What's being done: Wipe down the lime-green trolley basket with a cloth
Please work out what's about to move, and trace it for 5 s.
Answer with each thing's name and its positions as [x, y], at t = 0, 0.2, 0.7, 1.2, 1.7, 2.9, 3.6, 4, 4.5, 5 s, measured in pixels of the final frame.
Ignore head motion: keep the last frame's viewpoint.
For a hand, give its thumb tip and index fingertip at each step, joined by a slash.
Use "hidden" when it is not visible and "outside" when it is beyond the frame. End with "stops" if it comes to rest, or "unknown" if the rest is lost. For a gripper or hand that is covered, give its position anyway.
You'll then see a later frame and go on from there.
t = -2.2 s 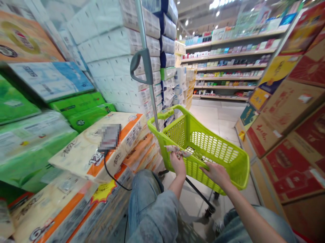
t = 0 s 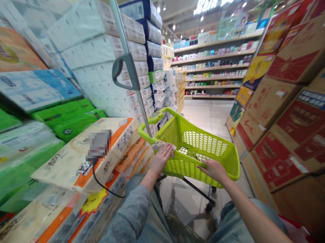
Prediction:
lime-green shopping trolley: [190, 148] [191, 149] [191, 149] [193, 147] [193, 147] [199, 149] [201, 151] [200, 150] [201, 150] [203, 150]
whitish patterned cloth: [160, 146] [160, 143] [159, 138] [159, 140] [165, 144] [162, 150] [156, 139] [169, 136] [170, 117] [175, 130]
left hand: [168, 155]/[174, 147] [157, 148]/[160, 139] [156, 138]/[150, 131] [156, 136]/[156, 132] [164, 148]/[165, 147] [161, 147]/[162, 146] [161, 142]/[157, 135] [170, 133]/[168, 131] [167, 110]/[166, 109] [173, 127]/[172, 128]
right hand: [199, 165]/[204, 168] [199, 165]/[204, 168] [202, 164]/[206, 165] [191, 156]/[191, 149] [184, 149]/[183, 148] [194, 152]/[192, 152] [192, 153]/[190, 152] [192, 153]/[190, 152] [193, 152]/[191, 152] [194, 152]/[193, 153]

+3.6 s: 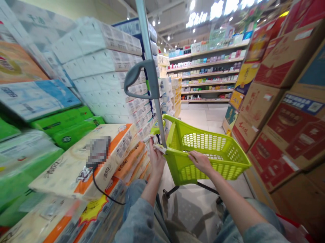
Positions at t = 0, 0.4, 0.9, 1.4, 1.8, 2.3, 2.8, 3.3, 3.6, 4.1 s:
lime-green shopping trolley: [198, 153] [197, 153] [198, 152] [200, 153] [200, 153] [200, 153] [200, 153] [201, 153] [202, 151] [203, 150]
whitish patterned cloth: [154, 143] [167, 140] [167, 122] [172, 134] [170, 142] [166, 146] [160, 141] [164, 143] [169, 145] [161, 158]
left hand: [159, 146]/[155, 139] [167, 137]/[166, 135] [163, 116]/[163, 115] [170, 131]/[170, 132] [170, 139]/[171, 139] [162, 144]/[164, 140] [157, 140]/[160, 140] [166, 154]/[172, 146] [165, 162]/[171, 153] [165, 156]/[168, 150]
right hand: [189, 155]/[187, 155] [190, 155]/[188, 155] [191, 155]/[188, 154] [191, 155]/[190, 155] [178, 157]/[182, 156] [179, 156]/[183, 156] [179, 154]/[184, 156] [183, 155]/[187, 158] [189, 155]/[192, 157] [192, 156]/[195, 158]

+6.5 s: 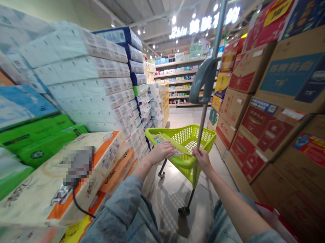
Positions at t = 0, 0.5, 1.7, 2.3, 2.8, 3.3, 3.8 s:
lime-green shopping trolley: [185, 148] [183, 149] [176, 149] [173, 150] [174, 150] [179, 147] [181, 147]
whitish patterned cloth: [173, 151] [164, 146] [161, 145] [148, 144] [153, 145] [166, 143] [161, 145]
left hand: [175, 153]/[175, 153] [177, 151]/[176, 154] [180, 142]/[177, 146] [156, 140]/[155, 144] [161, 140]/[163, 142] [185, 142]/[181, 147] [164, 150]/[166, 143]
right hand: [193, 148]/[193, 156] [197, 149]/[196, 158] [186, 159]/[188, 163] [183, 159]/[183, 162] [177, 160]/[175, 148] [186, 145]/[191, 133] [186, 144]/[190, 138]

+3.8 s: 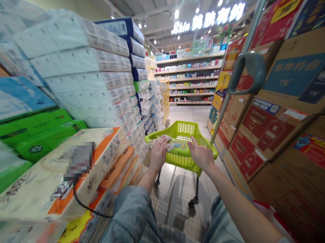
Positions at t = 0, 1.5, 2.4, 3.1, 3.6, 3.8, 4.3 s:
lime-green shopping trolley: [183, 144] [185, 144] [189, 146] [189, 145] [190, 145] [189, 145] [191, 148]
whitish patterned cloth: [162, 142] [159, 147] [175, 154] [167, 148] [183, 158] [182, 153] [187, 143]
left hand: [166, 147]/[168, 140] [165, 147]/[167, 145] [179, 152]/[177, 154] [164, 150]/[166, 143] [183, 151]/[186, 154] [181, 144]/[185, 146] [181, 131]/[186, 131]
right hand: [188, 142]/[192, 136] [198, 144]/[198, 142] [194, 144]/[195, 148] [194, 144]/[193, 144] [207, 140]/[200, 143] [207, 139]/[202, 139] [192, 153]/[190, 141]

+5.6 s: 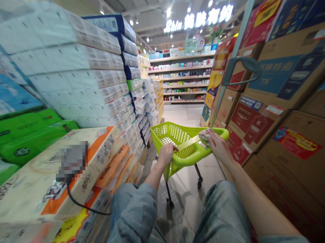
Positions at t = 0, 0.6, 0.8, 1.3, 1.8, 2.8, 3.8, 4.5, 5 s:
lime-green shopping trolley: [182, 145] [179, 145] [177, 145] [177, 144] [174, 142] [174, 144] [176, 144] stops
whitish patterned cloth: [205, 137] [200, 139] [193, 146] [193, 148] [194, 140] [192, 141] [221, 140] [201, 159] [205, 136]
left hand: [172, 144]/[178, 151] [173, 145]/[180, 152] [175, 144]/[182, 149] [180, 144]/[184, 143] [184, 145]/[183, 147] [184, 150]/[184, 148] [187, 150]/[187, 148] [185, 151]/[188, 144] [182, 151]/[181, 149]
right hand: [209, 137]/[205, 131] [206, 143]/[201, 135] [201, 153]/[195, 144] [199, 149]/[194, 150] [197, 147]/[193, 141] [196, 152]/[191, 144] [213, 147]/[219, 138] [198, 159]/[200, 155] [203, 142]/[205, 135]

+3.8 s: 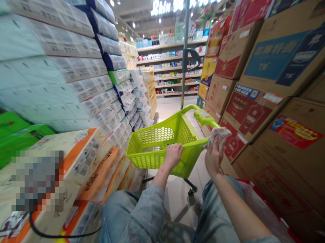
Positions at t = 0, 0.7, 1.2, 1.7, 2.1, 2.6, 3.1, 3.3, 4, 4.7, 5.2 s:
lime-green shopping trolley: [170, 143] [172, 141] [171, 141] [170, 141] [170, 140] [173, 138] [173, 143] [173, 143] [173, 141] [175, 139] [177, 139]
whitish patterned cloth: [218, 136] [197, 156] [201, 132] [191, 122] [186, 116] [182, 115] [190, 130] [194, 138] [181, 143] [177, 142] [185, 141]
left hand: [182, 148]/[182, 146] [180, 149]/[183, 142] [177, 150]/[176, 147] [178, 151]/[177, 147] [178, 152]/[177, 149] [177, 150]/[177, 150] [178, 150]/[177, 151] [178, 149]/[177, 150] [166, 151]/[164, 151] [168, 151]/[169, 149] [165, 156]/[163, 156]
right hand: [210, 144]/[217, 134] [194, 157]/[196, 152] [199, 139]/[201, 131] unknown

